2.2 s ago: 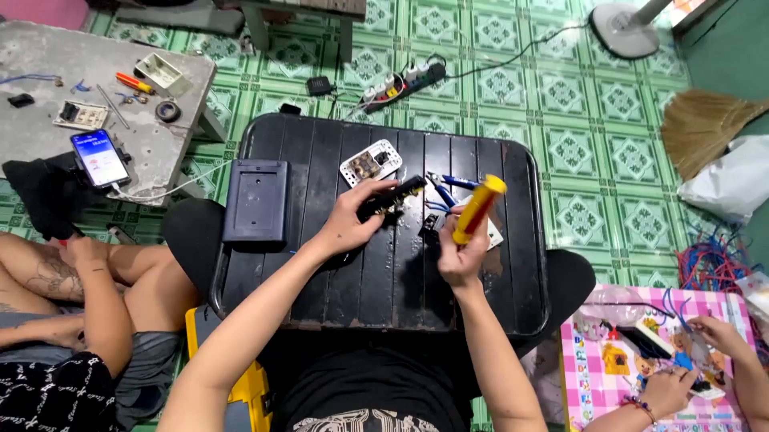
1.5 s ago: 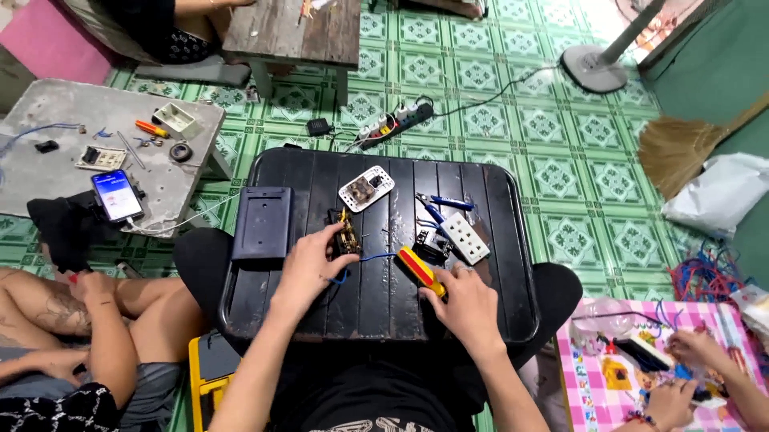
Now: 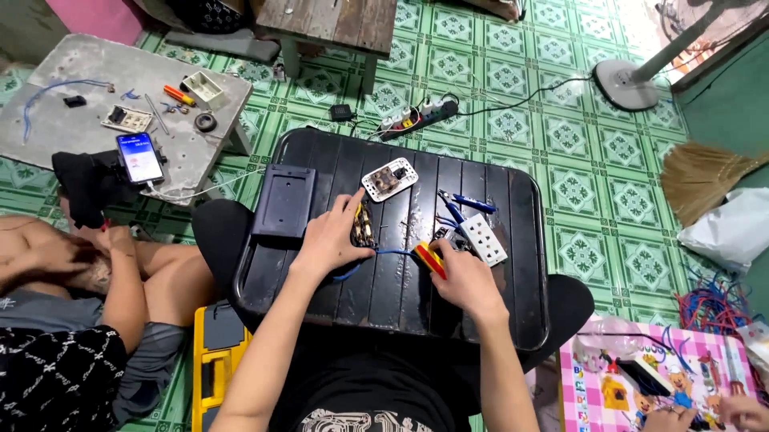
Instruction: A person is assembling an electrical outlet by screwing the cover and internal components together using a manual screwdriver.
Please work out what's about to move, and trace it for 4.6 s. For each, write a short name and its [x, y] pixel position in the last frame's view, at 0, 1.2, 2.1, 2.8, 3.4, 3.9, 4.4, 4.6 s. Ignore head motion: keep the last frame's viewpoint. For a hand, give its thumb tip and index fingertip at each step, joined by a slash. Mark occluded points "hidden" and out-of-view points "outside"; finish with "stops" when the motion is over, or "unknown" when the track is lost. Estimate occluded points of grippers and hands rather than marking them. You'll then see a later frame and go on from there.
yellow and red screwdriver: [436, 266] [446, 275] [508, 201] [479, 203] [471, 208] [452, 213] [444, 186] [434, 173]
black outlet base with brass contacts and blue wires: [363, 227] [397, 174] [401, 181] [405, 185] [402, 183] [399, 195] [396, 204] [397, 207]
short yellow wire: hidden [389, 159] [404, 164] [409, 179] [406, 177] [403, 188] [400, 192] [400, 195]
left hand: [372, 255]/[363, 191] [412, 200]/[386, 147] [400, 216]/[395, 142] [412, 194]/[404, 159] [408, 192]/[400, 159] [406, 199]/[399, 173] [400, 205]/[399, 182] [393, 208]/[393, 185]
right hand: [432, 278]/[431, 252] [413, 255]/[435, 241] [562, 205]/[569, 187] [508, 219]/[534, 207] [486, 226]/[517, 217] [444, 222]/[493, 215] [440, 189]/[471, 163] [435, 175]/[451, 139]

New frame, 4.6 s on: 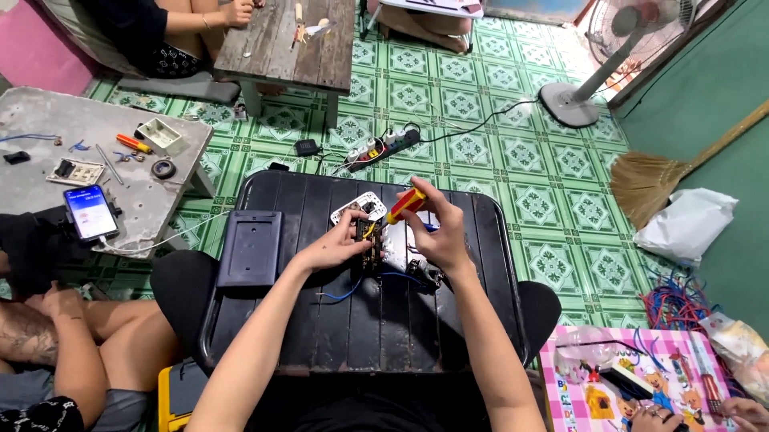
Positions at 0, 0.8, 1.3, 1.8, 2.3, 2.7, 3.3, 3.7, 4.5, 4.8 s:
yellow and red screwdriver: [400, 209] [407, 207] [411, 199] [409, 205] [422, 221] [426, 227] [428, 228] stops
left hand: [365, 243]/[363, 220] [374, 270]/[371, 220] [374, 271]/[371, 219] [375, 271]/[371, 219] [373, 271]/[371, 219] [373, 271]/[372, 218] [374, 272]/[375, 219] [375, 271]/[380, 215] [375, 269]/[382, 204] [374, 269]/[381, 207]
right hand: [401, 211]/[413, 176] [382, 221]/[409, 182] [384, 219]/[396, 193] [383, 221]/[393, 199] [382, 227]/[396, 196] [385, 220]/[395, 203] [387, 220]/[397, 204] [391, 218]/[399, 203] [397, 220]/[397, 212] [397, 221]/[395, 212]

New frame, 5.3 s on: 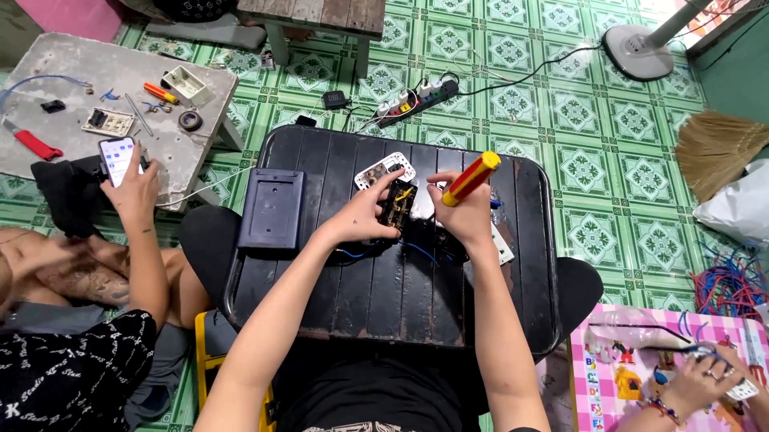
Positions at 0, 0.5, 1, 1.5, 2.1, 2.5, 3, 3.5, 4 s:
yellow and red screwdriver: [464, 186] [469, 183] [466, 184] [471, 198] [445, 203] [443, 176] [448, 179] [442, 180] [441, 180]
left hand: [399, 236]/[409, 169] [399, 238]/[413, 175] [403, 241]/[414, 184] [402, 239]/[411, 182] [401, 241]/[411, 186] stops
right hand: [429, 191]/[427, 183] [428, 189]/[430, 181] [426, 189]/[427, 181] [424, 183]/[426, 176] [407, 191]/[410, 179] [429, 172]/[434, 150] [432, 178]/[489, 151] [424, 186]/[480, 149] [412, 190]/[460, 150]

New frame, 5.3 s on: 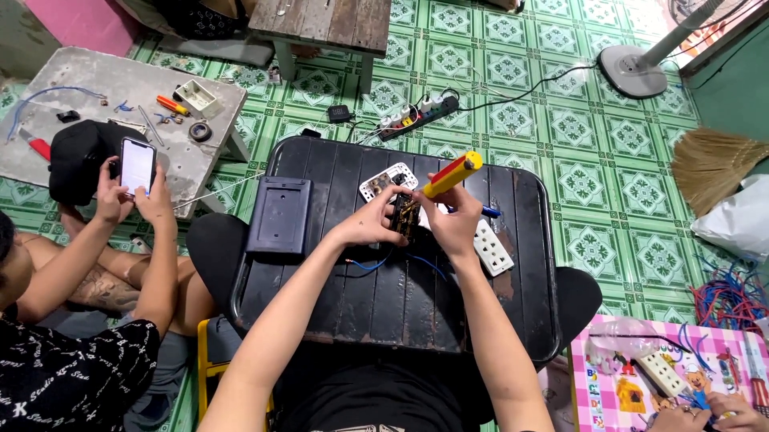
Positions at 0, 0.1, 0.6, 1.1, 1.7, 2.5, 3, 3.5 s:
yellow and red screwdriver: [445, 180] [446, 180] [441, 176] [441, 183] [444, 172] [485, 175] [476, 180] [475, 174]
right hand: [414, 195]/[428, 174] [415, 194]/[432, 177] [410, 196]/[419, 171] [412, 199]/[422, 174] [417, 195]/[425, 163] [443, 189]/[462, 158] [446, 205]/[453, 187] [449, 199]/[456, 185]

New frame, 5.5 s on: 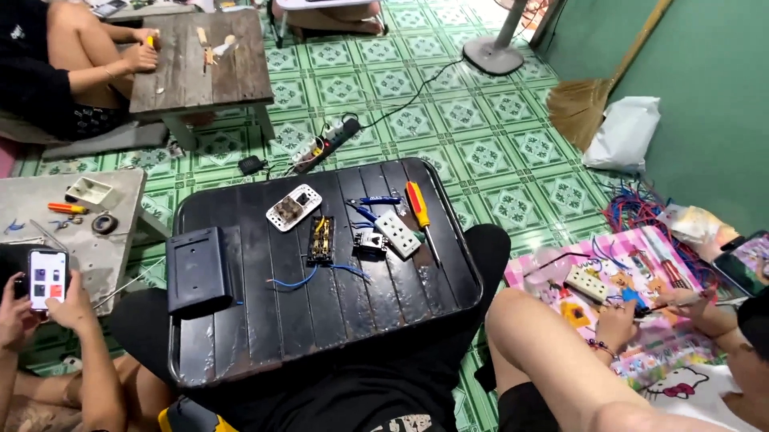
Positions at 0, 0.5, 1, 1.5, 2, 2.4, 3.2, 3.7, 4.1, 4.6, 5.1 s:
short yellow wire: [321, 226] [321, 226] [321, 226] [329, 232] [328, 225] [332, 213] [328, 215] stops
left hand: [45, 288]/[43, 263] [66, 262]/[56, 272] [293, 213]/[282, 210] [320, 233]/[316, 230] [318, 229]/[317, 228] [318, 222]/[318, 220] [318, 218]/[317, 215] [317, 216]/[316, 215] [318, 216]/[317, 215] [316, 221]/[318, 212] [319, 219]/[318, 204]

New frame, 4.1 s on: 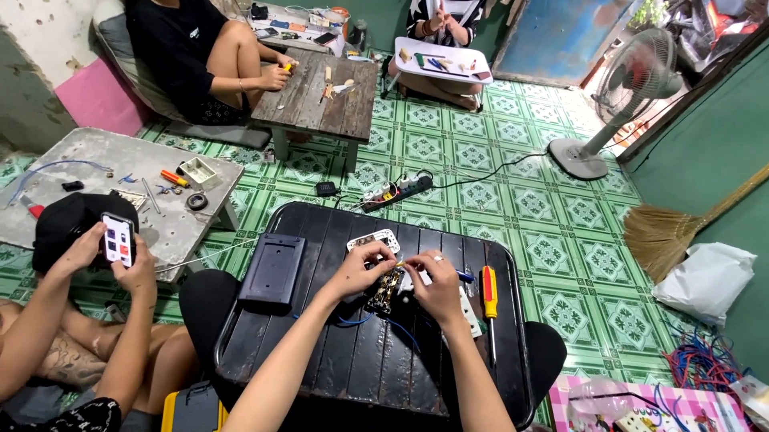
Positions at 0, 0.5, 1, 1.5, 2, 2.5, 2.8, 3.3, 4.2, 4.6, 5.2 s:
left hand: [397, 263]/[397, 261] [395, 267]/[400, 259] [397, 265]/[402, 252] [405, 269]/[401, 241] [402, 263]/[398, 238] [402, 266]/[400, 237] [402, 268]/[402, 237] [400, 266]/[392, 238] [401, 260]/[395, 246] [401, 256]/[399, 254] [399, 256]/[398, 259]

